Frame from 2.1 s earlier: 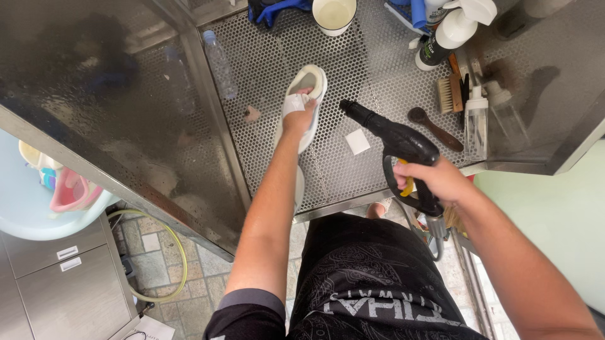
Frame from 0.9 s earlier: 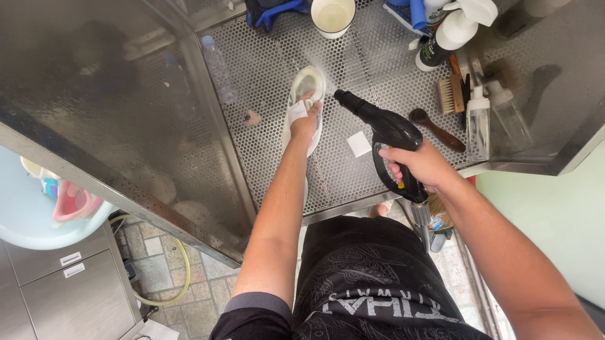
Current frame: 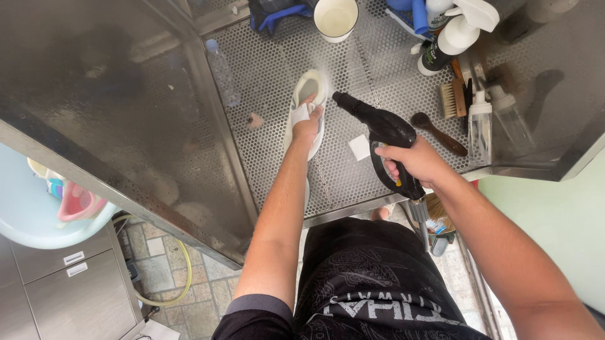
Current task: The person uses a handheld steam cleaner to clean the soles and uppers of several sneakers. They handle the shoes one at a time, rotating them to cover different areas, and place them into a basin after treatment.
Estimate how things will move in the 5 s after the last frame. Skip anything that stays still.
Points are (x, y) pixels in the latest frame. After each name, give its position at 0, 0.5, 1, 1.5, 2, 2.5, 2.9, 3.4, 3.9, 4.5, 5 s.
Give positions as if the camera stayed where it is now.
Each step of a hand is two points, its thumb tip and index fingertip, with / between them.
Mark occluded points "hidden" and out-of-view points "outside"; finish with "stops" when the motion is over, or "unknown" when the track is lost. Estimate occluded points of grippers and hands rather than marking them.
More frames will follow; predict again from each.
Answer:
black steam cleaner gun: (389, 130) (383, 129) (380, 125) (385, 124) (426, 141) (430, 149) (432, 157) (430, 152) (402, 149) (376, 132) (371, 131)
white sneaker with navy logo: (306, 110) (307, 112) (307, 112) (306, 113) (315, 107) (322, 108) (322, 98) (321, 107) (315, 121) (316, 119) (315, 116)
left hand: (320, 107)/(316, 94) (321, 108)/(316, 95) (320, 108)/(317, 95) (322, 109)/(319, 95) (309, 109)/(310, 91) (316, 99)/(316, 93) (296, 85)/(306, 86) (312, 103)/(313, 104) (334, 138)/(330, 131) (300, 127)/(274, 107) (333, 134)/(323, 102)
right hand: (378, 152)/(385, 155) (374, 151)/(380, 153) (371, 148)/(378, 151) (376, 149)/(377, 147) (416, 169)/(417, 166) (420, 175)/(421, 173) (421, 179)/(422, 178) (420, 176)/(420, 176) (398, 175)/(402, 180) (377, 153)/(382, 157) (369, 150)/(375, 152)

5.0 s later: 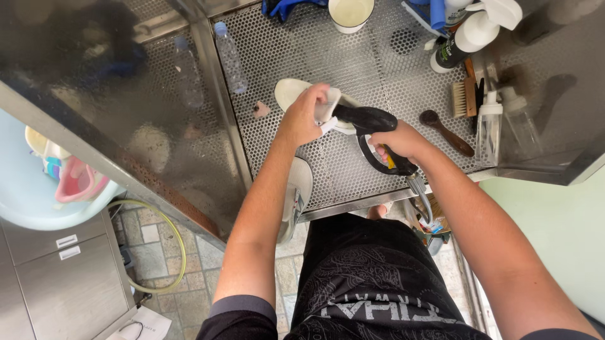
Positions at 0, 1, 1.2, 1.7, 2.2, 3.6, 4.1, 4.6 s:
black steam cleaner gun: (372, 123) (377, 118) (372, 123) (408, 119) (379, 128) (391, 128) hidden hidden
white sneaker with navy logo: (317, 104) (316, 102) (311, 101) (289, 121) (273, 123) (320, 159) hidden hidden
matching off-white sneaker: (296, 195) (296, 195) (296, 195) (296, 195) (296, 195) (285, 224) hidden hidden
left hand: (334, 123)/(325, 90) (340, 122)/(338, 83) (336, 124)/(337, 84) (283, 123)/(256, 110) (251, 118)/(233, 102) (291, 183)/(284, 172) (196, 305)/(235, 268) (22, 245)/(44, 227)
right hand: (370, 141)/(376, 144) (373, 140)/(379, 144) (370, 149)/(371, 148) (401, 153)/(399, 140) (372, 153)/(390, 121) (333, 196)/(332, 174) unknown

